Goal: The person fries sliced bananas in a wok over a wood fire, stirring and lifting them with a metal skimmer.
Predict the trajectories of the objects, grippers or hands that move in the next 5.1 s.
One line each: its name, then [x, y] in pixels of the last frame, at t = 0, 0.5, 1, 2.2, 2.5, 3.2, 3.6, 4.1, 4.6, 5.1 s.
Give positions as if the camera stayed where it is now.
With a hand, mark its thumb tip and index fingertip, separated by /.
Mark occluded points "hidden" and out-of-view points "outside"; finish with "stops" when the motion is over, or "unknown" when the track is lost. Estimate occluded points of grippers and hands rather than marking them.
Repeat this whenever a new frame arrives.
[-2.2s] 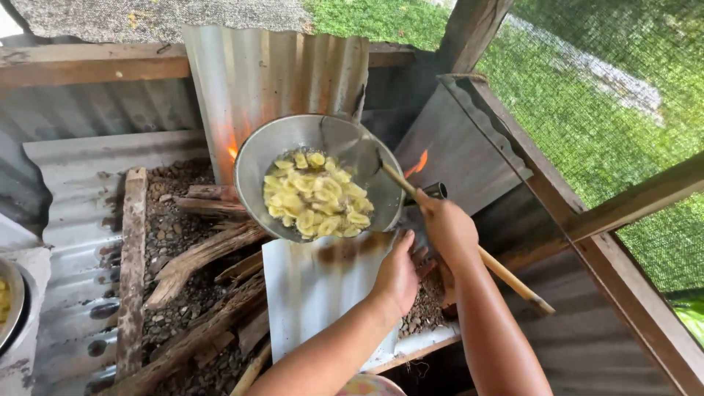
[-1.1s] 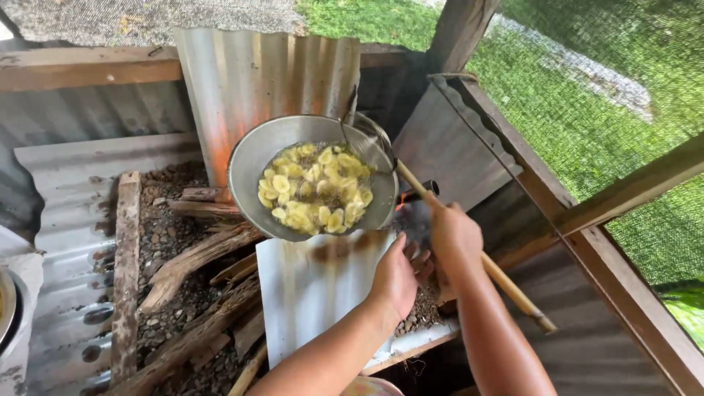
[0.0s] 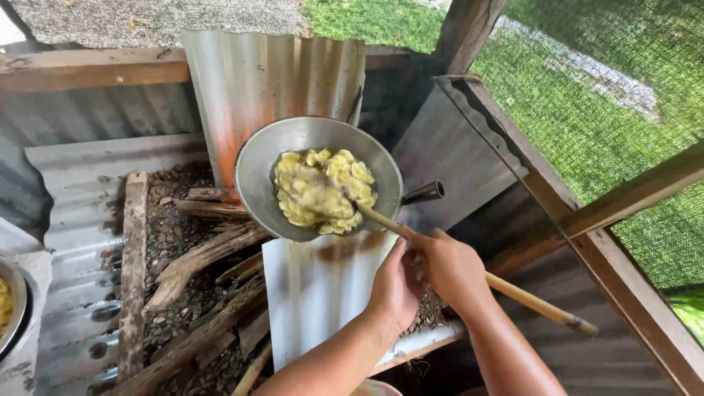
wire skimmer with long wooden handle: [398, 229] [406, 213] [392, 212] [393, 192] [389, 212] [419, 195] [404, 186] [391, 229] [415, 198] [403, 185]
left hand: [400, 238]/[421, 240] [405, 244]/[423, 240] [392, 240]/[407, 236] [381, 240]/[392, 233] [387, 240]/[404, 232] [399, 244]/[417, 242] [390, 244]/[410, 240] [389, 248]/[408, 242] [391, 242]/[409, 239] [387, 238]/[404, 231]
right hand: [424, 254]/[404, 228] [432, 240]/[420, 218] [422, 239]/[404, 212] [405, 207]/[395, 191] [416, 235]/[397, 212] [445, 232]/[432, 209] [419, 206]/[412, 190] [413, 253]/[395, 231] [437, 228]/[427, 206] [415, 200]/[407, 185]

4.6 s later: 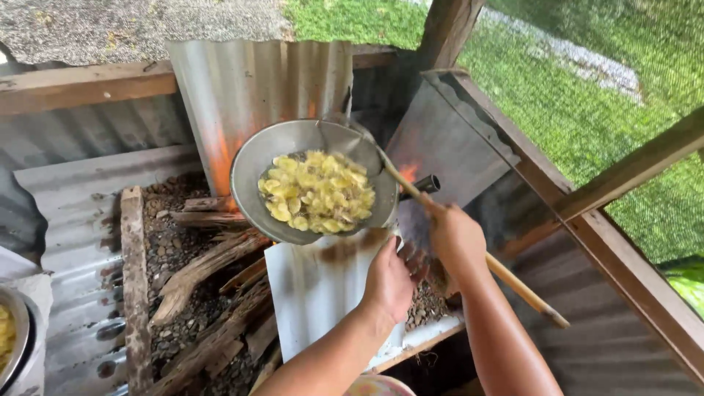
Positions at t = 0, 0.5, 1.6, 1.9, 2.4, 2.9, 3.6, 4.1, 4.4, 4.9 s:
wire skimmer with long wooden handle: [412, 190] [399, 178] [414, 185] [400, 178] [385, 215] [399, 212] [391, 230] [400, 237] [407, 238] [416, 229]
left hand: [392, 236]/[409, 232] [387, 232]/[403, 224] [396, 227]/[419, 218] [392, 229]/[409, 221] [392, 225]/[410, 221] [400, 243]/[421, 237] [421, 265]/[430, 261] [435, 268]/[441, 262] [449, 272]/[449, 262] [471, 278]/[469, 277]
right hand: [436, 219]/[425, 198] [412, 193]/[403, 178] [434, 207]/[422, 186] [416, 197]/[406, 184] [415, 241]/[393, 215] [423, 243]/[410, 214] [423, 292]/[421, 267] [438, 303]/[436, 273] [450, 302]/[447, 278] [450, 294]/[443, 285]

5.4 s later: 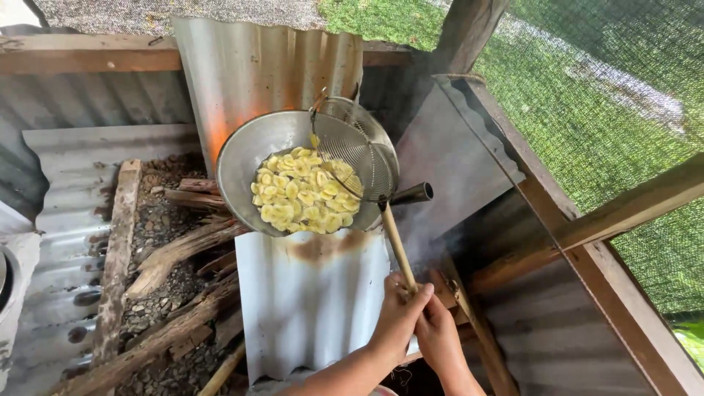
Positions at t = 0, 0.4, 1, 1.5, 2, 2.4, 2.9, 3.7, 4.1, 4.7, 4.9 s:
wire skimmer with long wooden handle: [392, 231] [384, 229] [368, 220] [363, 223] [379, 213] [368, 199] [382, 187] [372, 234] [387, 200] [364, 214] [369, 220]
left hand: [427, 286]/[413, 279] [413, 280]/[423, 289] [388, 279]/[390, 264] [383, 278]/[375, 254] [386, 283]/[381, 260] [385, 265]/[377, 239] [387, 258]/[380, 234] [385, 265]/[380, 240] [386, 262]/[380, 246] [373, 260]/[372, 241] [383, 260]/[384, 238]
right hand: [412, 304]/[407, 293] [403, 298]/[395, 295] [392, 284]/[394, 265] [396, 254]/[386, 228] [401, 236]/[393, 214] [392, 223]/[382, 201] [401, 211]/[397, 192] [400, 270]/[387, 238] [407, 226]/[400, 203] [384, 241]/[380, 219] [390, 247]/[382, 219]

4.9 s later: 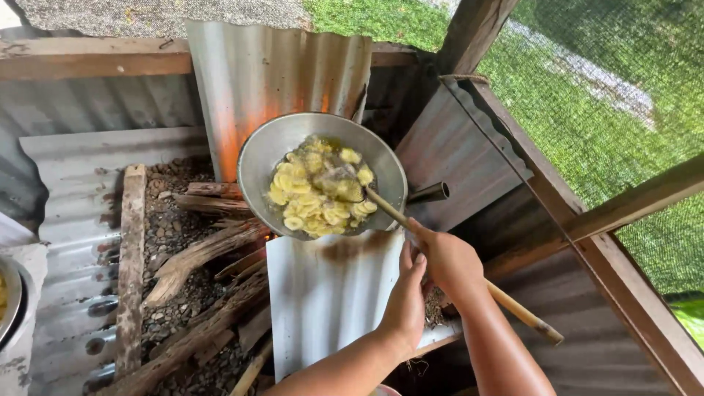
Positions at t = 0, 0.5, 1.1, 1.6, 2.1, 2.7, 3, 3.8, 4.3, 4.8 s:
wire skimmer with long wooden handle: [399, 218] [405, 227] [411, 188] [397, 221] [420, 212] [411, 189] [401, 211] [417, 198] [394, 201] [409, 232]
left hand: [420, 256]/[413, 234] [421, 254]/[414, 235] [419, 255]/[412, 235] [415, 255]/[408, 237] [423, 257]/[419, 244] [408, 252]/[411, 244] [403, 251]/[406, 240] [413, 246]/[431, 240] [414, 241]/[412, 224] [428, 254]/[429, 240]
right hand: [422, 243]/[411, 216] [435, 258]/[422, 230] [430, 210]/[421, 194] [424, 248]/[411, 222] [443, 259]/[432, 218] [425, 210]/[420, 202] [431, 243]/[417, 221] [439, 226]/[426, 205] [412, 220]/[404, 201] [440, 284]/[426, 239]

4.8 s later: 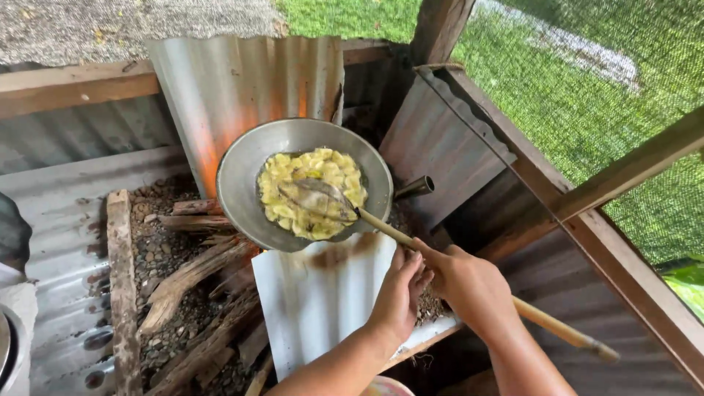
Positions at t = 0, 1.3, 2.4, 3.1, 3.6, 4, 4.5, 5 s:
wire skimmer with long wooden handle: [396, 234] [379, 216] [375, 207] [404, 215] [399, 191] [388, 219] [396, 216] [387, 187]
left hand: [417, 255]/[418, 239] [391, 244]/[396, 228] [386, 246]/[393, 230] [399, 256]/[412, 244] [396, 250]/[404, 240] [379, 246]/[389, 231] [396, 255]/[403, 242] [383, 247]/[395, 237]
right hand: [433, 284]/[414, 240] [407, 245]/[388, 215] [396, 228]/[384, 207] [436, 246]/[416, 217] [416, 213]/[405, 194] [410, 246]/[398, 222] [418, 243]/[407, 218] [408, 211]/[399, 192]

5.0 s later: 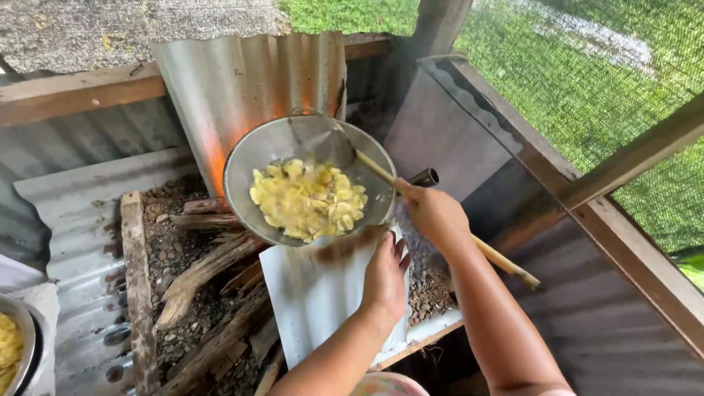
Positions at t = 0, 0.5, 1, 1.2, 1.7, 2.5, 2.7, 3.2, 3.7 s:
wire skimmer with long wooden handle: [388, 178] [378, 213] [409, 187] [404, 185] [381, 196] [409, 200] [406, 188] [381, 194] [381, 213]
left hand: [386, 237]/[399, 228] [386, 226]/[401, 214] [403, 233]/[411, 219] [399, 235]/[405, 223] [388, 236]/[398, 224] [397, 239]/[408, 232] [398, 233]/[411, 221] [393, 227]/[401, 214] [386, 228]/[401, 218]
right hand: [410, 202]/[401, 183] [400, 234]/[387, 214] [434, 216]/[421, 195] [421, 205]/[413, 192] [401, 215]/[390, 196] [437, 229]/[422, 203] [428, 214]/[415, 193] [398, 209]/[387, 193] [407, 237]/[389, 211]

